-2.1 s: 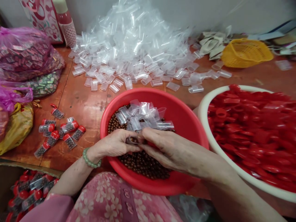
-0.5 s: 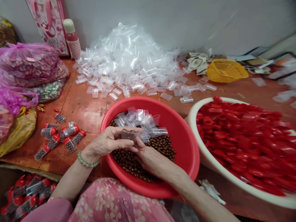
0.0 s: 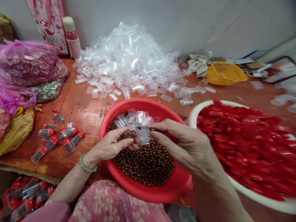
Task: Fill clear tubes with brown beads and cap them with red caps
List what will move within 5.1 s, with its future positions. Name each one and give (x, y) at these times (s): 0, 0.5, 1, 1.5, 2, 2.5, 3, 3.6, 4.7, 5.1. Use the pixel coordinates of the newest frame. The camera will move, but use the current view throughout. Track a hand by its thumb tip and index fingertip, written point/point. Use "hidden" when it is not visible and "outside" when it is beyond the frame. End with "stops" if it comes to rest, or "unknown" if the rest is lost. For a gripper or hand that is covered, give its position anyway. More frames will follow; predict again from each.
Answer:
clear plastic tube: (129, 134) (128, 133) (129, 134) (125, 133) (127, 133) (127, 133) (124, 131) (126, 133) (123, 129) (123, 127)
left hand: (138, 141)/(140, 137) (134, 141)/(140, 135) (134, 142)/(139, 137) (136, 137)/(134, 135) (136, 139)/(138, 136) (136, 140)/(139, 136) (135, 138)/(133, 134) (136, 141)/(136, 136) (135, 135)/(134, 137) (135, 132)/(132, 134)
right hand: (150, 134)/(143, 132) (137, 138)/(127, 128) (141, 123)/(142, 124) (129, 151)/(129, 155) (140, 139)/(141, 141) (141, 129)/(141, 135) (130, 159)/(127, 163) (138, 128)/(136, 129) (123, 118)/(120, 109) (126, 119)/(126, 115)

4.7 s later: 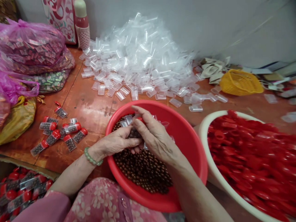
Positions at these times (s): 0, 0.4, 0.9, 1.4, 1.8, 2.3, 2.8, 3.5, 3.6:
clear plastic tube: (134, 133) (135, 131) (134, 132) (132, 134) (117, 136) (87, 132) (64, 129) stops
red cap: hidden (142, 121) (137, 124) (135, 128) (116, 129) (85, 125) (62, 123) stops
clear plastic tube: hidden hidden hidden hidden hidden (136, 131) (142, 152) (136, 147) hidden
left hand: (149, 142)/(143, 142) (149, 138)/(142, 138) (146, 136)/(139, 140) (145, 140)/(138, 143) (120, 133)/(122, 127) (58, 122)/(60, 126) (94, 127)/(94, 122) (125, 142)/(128, 142) (125, 141)/(130, 140)
right hand: (135, 120)/(131, 110) (138, 122)/(137, 117) (129, 139)/(133, 116) (126, 141)/(132, 121) (132, 143)/(134, 120) (133, 135)/(135, 126) (141, 156)/(138, 149) (141, 155)/(134, 156) (138, 156)/(131, 155)

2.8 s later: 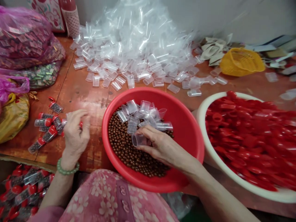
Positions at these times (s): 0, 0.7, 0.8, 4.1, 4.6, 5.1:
clear plastic tube: (139, 140) (133, 136) hidden (134, 130) (131, 131) (131, 128)
left hand: (89, 119)/(89, 114) (121, 132)/(125, 132) (121, 130)/(126, 129) (145, 145)/(144, 125) (151, 141)/(141, 133) (147, 137)/(139, 131)
right hand: (138, 144)/(135, 138) (138, 144)/(132, 145) (136, 145)/(129, 145) unknown

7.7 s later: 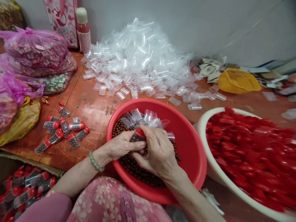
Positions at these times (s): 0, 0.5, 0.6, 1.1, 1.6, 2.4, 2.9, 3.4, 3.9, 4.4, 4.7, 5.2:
clear plastic tube: (137, 138) (136, 140) (138, 140) (138, 145) (101, 137) (55, 127) stops
red cap: (141, 132) (140, 129) (142, 130) (138, 134) (64, 121) (59, 121) stops
clear plastic tube: hidden hidden hidden hidden (138, 135) (136, 149) (141, 155) (140, 144) (156, 138) (144, 153) stops
left hand: (154, 144)/(145, 146) (135, 118)/(144, 140) (140, 119)/(146, 137) (138, 127)/(139, 136) (70, 119)/(69, 119) (126, 138)/(127, 136) (125, 148)/(129, 141) (129, 146)/(133, 143) (145, 144)/(153, 136) (136, 136)/(140, 136) (134, 138)/(136, 140) (127, 154)/(133, 152)
right hand: (134, 144)/(138, 125) (130, 144)/(139, 122) (133, 143)/(140, 123) (134, 146)/(139, 128) (141, 138)/(142, 134) (135, 151)/(132, 147) (146, 157)/(140, 157) (133, 150)/(127, 142) (147, 142)/(150, 139) (154, 155)/(135, 144) (153, 157)/(134, 149) (147, 159)/(147, 158)

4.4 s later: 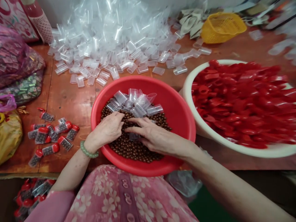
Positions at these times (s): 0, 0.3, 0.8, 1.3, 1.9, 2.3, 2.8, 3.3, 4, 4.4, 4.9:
clear plastic tube: (134, 136) (134, 136) (136, 137) (127, 131) (128, 129) (126, 127) (127, 126) (127, 130) (130, 131) (129, 135) (131, 135)
left hand: (122, 122)/(126, 120) (121, 124)/(123, 126) (119, 142)/(124, 138) (126, 137)/(127, 126) (136, 136)/(140, 120) (133, 133)/(137, 125) (134, 133)/(135, 127) (137, 137)/(137, 131) (142, 137)/(141, 133) (140, 143)/(143, 137) (139, 149)/(139, 141)
right hand: (143, 135)/(123, 130) (144, 137)/(125, 134) (140, 139)/(140, 138) (129, 135)/(125, 132) (135, 133)/(127, 134) (135, 142)/(130, 145) (139, 120)/(138, 119) (138, 127)/(127, 118) (140, 133)/(129, 123) (131, 144)/(130, 130) (131, 145)/(146, 140)

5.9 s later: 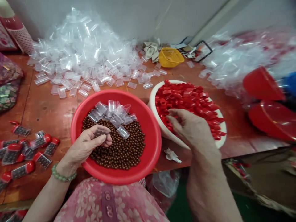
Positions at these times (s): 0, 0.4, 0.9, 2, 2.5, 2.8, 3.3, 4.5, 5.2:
clear plastic tube: (102, 133) (102, 134) (125, 128) (113, 130) (108, 137) (103, 138) (104, 141) (106, 146) (104, 146)
red cap: hidden hidden hidden hidden (129, 131) (117, 144) (125, 137) (107, 138) (103, 138)
handful of red caps: hidden (170, 116) (173, 115) (132, 124) (127, 124) stops
left hand: (108, 136)/(110, 132) (109, 137)/(111, 134) (134, 138)/(134, 136) (120, 135)/(120, 132) (122, 137)/(117, 135) (114, 135)/(111, 134) (115, 139)/(114, 137) (117, 146)/(117, 152) (112, 145)/(114, 150)
right hand: (163, 117)/(163, 113) (160, 117)/(167, 110) (168, 115)/(170, 113) (138, 117)/(132, 112) (131, 129)/(129, 124) (120, 149)/(113, 139) (122, 137)/(123, 135) (106, 157)/(106, 136) (100, 156)/(101, 134)

